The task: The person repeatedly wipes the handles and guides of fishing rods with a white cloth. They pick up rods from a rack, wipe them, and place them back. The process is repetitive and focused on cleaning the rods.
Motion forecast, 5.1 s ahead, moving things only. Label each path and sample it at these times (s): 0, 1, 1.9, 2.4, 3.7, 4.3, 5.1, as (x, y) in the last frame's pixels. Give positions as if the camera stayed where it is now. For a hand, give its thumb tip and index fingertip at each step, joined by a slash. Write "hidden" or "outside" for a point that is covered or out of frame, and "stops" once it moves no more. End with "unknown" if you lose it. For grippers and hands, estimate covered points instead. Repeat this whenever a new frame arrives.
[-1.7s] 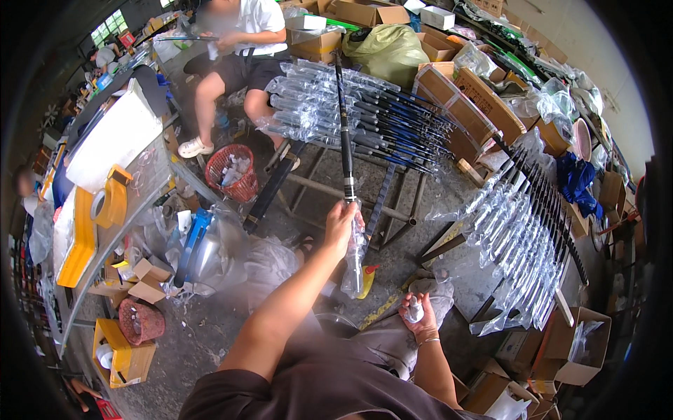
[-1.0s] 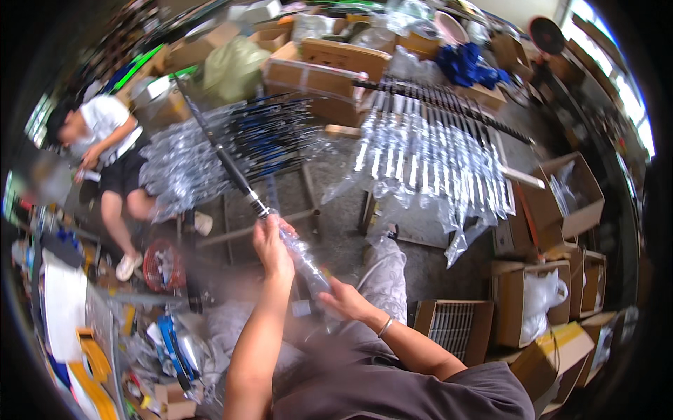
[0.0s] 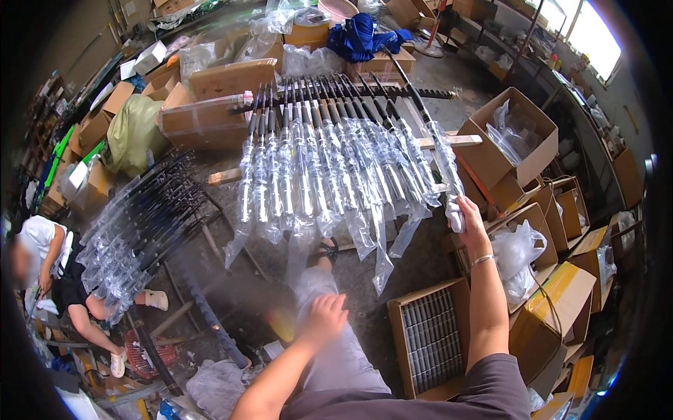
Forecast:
black fishing rod with plastic-wrapped handle: (432, 128) (400, 126) (403, 131) (406, 132) (406, 132) (379, 115) (379, 115)
white cloth: (455, 215) (434, 197) (432, 207) (428, 208) (439, 213) (453, 259) (305, 309)
left hand: (346, 314)/(344, 297) (340, 312)/(343, 300) (339, 312)/(341, 300) (339, 311)/(342, 301) (337, 313)/(340, 300) (344, 309)/(345, 299) (219, 320)/(214, 315)
right hand: (458, 197)/(452, 202) (434, 176)/(429, 183) (432, 185)/(428, 194) (432, 190)/(424, 201) (443, 196)/(440, 194) (461, 248)/(450, 249) (311, 298)/(298, 298)

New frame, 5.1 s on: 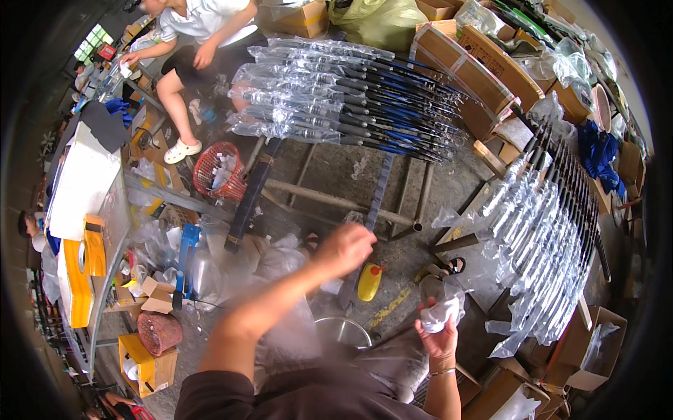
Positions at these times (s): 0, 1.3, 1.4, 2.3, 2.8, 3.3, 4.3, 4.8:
black and blue fishing rod with plastic-wrapped handle: hidden (322, 69) (313, 45) (233, 84) (262, 112) (270, 115) (183, 142) (197, 161)
white cloth: (439, 314) (429, 309) (427, 307) hidden hidden hidden (372, 289) (355, 251)
left hand: (370, 250)/(373, 243) (306, 83)/(306, 70) (298, 67)/(294, 52) (167, 342)/(182, 270) (239, 257)/(262, 228) (269, 250)/(252, 235) (253, 272)/(268, 272) (245, 278)/(255, 277)
right hand: (455, 315)/(441, 300) (447, 309)/(430, 296) (446, 305)/(430, 293) (406, 283)/(380, 278) (373, 280)/(347, 281) (366, 282)/(341, 283) (367, 288)/(361, 276) (349, 254)/(349, 244)

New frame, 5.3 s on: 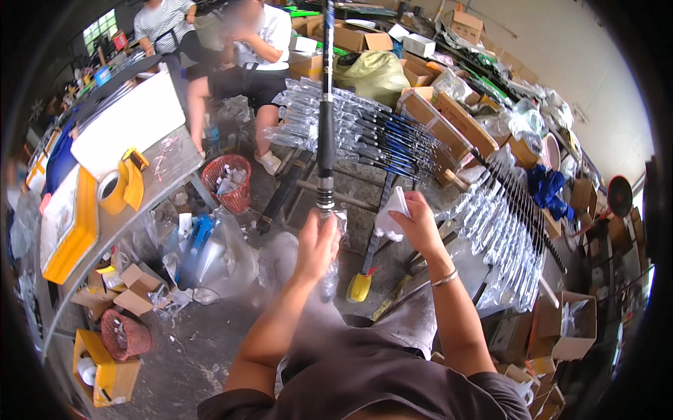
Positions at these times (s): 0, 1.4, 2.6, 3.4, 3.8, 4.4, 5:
black and blue fishing rod with plastic-wrapped handle: (326, 131) (389, 142) (392, 158) (398, 150) (400, 145) (395, 146) (395, 153)
white cloth: (392, 215) (388, 177) (405, 151) (409, 146) (401, 163) (399, 172) (408, 158)
left hand: (332, 217)/(334, 223) (365, 233)/(364, 238) (348, 236)/(342, 229) (358, 231)/(363, 240) (355, 230)/(369, 250) (345, 230)/(358, 260) (345, 234)/(359, 263)
right hand: (392, 215)/(395, 209) (395, 188)/(387, 170) (409, 166)/(404, 144) (413, 160)/(408, 140) (406, 173)/(401, 155) (403, 181)/(397, 162) (413, 172)/(407, 150)

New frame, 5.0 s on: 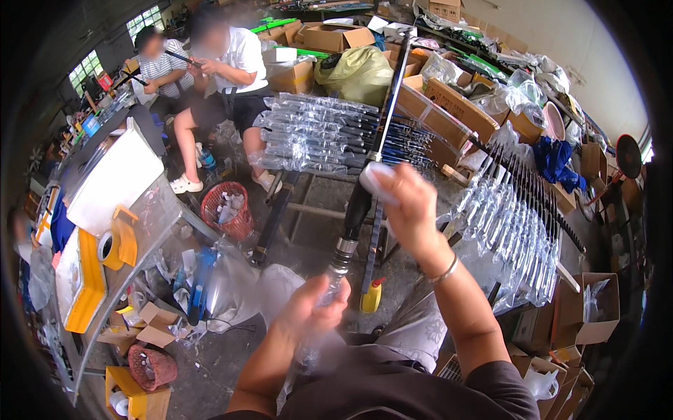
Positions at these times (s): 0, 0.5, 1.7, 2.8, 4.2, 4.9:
black and blue fishing rod with plastic-wrapped handle: (367, 176) (370, 178) (375, 182) (377, 185) (357, 205) (360, 212)
white cloth: (379, 183) (377, 187) (358, 222) (352, 225) (377, 178) (383, 172)
left hand: (322, 274)/(342, 300) (328, 277)/(345, 296) (333, 275)/(322, 274) (327, 275)/(317, 268) (318, 288)/(310, 289) (314, 301)/(328, 311)
right hand: (389, 196)/(375, 176) (388, 200)/(371, 181) (365, 231)/(357, 219) (363, 235)/(352, 219) (388, 193)/(370, 174) (386, 191)/(368, 175)

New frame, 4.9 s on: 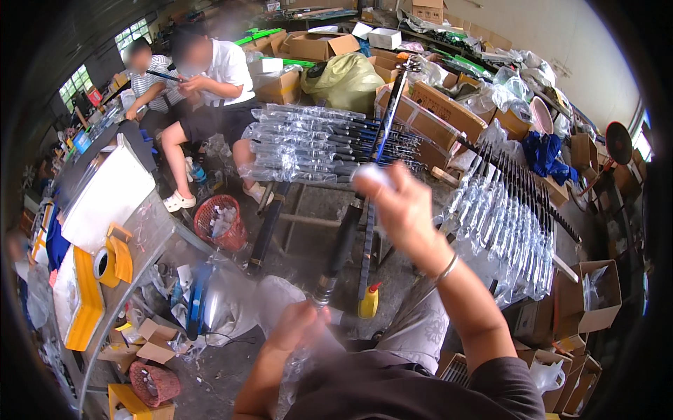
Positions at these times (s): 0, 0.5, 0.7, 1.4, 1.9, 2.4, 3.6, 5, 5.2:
black and blue fishing rod with plastic-wrapped handle: (351, 218) (349, 226) (354, 241) (349, 242) (328, 201) (323, 197) (321, 201) (327, 206) (329, 207)
white cloth: (371, 177) (365, 210) (404, 135) (383, 177) (375, 221) (362, 234) (350, 214) (344, 210) (348, 207)
left hand: (311, 309)/(325, 319) (305, 316)/(320, 341) (304, 333)/(316, 356) (306, 334)/(317, 361) (301, 296)/(324, 317) (304, 286)/(325, 303) (308, 290)/(329, 303) (315, 297)/(334, 310) (316, 298)/(334, 311)
right hand: (376, 196)/(357, 181) (364, 214)/(351, 204) (409, 138)/(401, 117) (369, 186)/(380, 165) (373, 210)/(368, 198) (359, 208)/(349, 198) (347, 213)/(340, 195) (348, 221)/(336, 196) (348, 222)/(339, 195)

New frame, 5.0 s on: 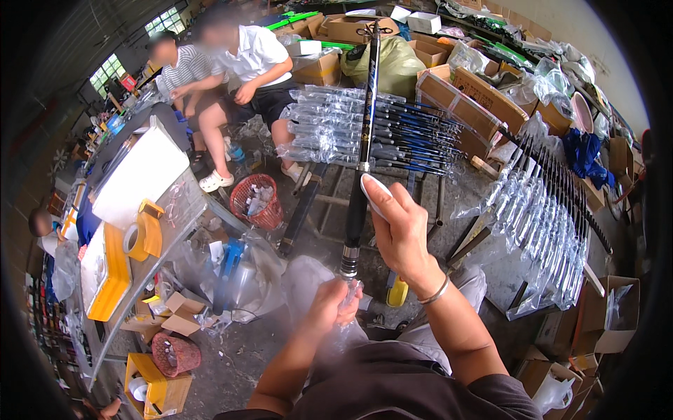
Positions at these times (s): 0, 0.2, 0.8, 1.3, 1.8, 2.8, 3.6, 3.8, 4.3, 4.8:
black and blue fishing rod with plastic-wrapped handle: (360, 189) (362, 190) (373, 194) (377, 201) (375, 196) (392, 214) (377, 202) (381, 209) (387, 212) (393, 217)
white cloth: (375, 194) (381, 191) (385, 195) (388, 198) (392, 216) (410, 209) (391, 221) (394, 208) (399, 214) (408, 220)
left hand: (340, 282)/(358, 296) (341, 283)/(359, 298) (346, 284)/(363, 299) (346, 288)/(363, 304) (344, 288)/(362, 303) (358, 288)/(372, 305) (346, 285)/(364, 302) (349, 288)/(366, 304) (349, 295)/(367, 307) (353, 298)/(370, 311)
right hand: (379, 206)/(368, 179) (379, 208)/(371, 178) (385, 209)/(369, 183) (390, 210)/(373, 191) (390, 221)/(381, 203) (401, 204)/(404, 201) (385, 212)/(386, 212) (387, 205)/(389, 204) (392, 208)/(395, 207) (395, 215)/(400, 211)

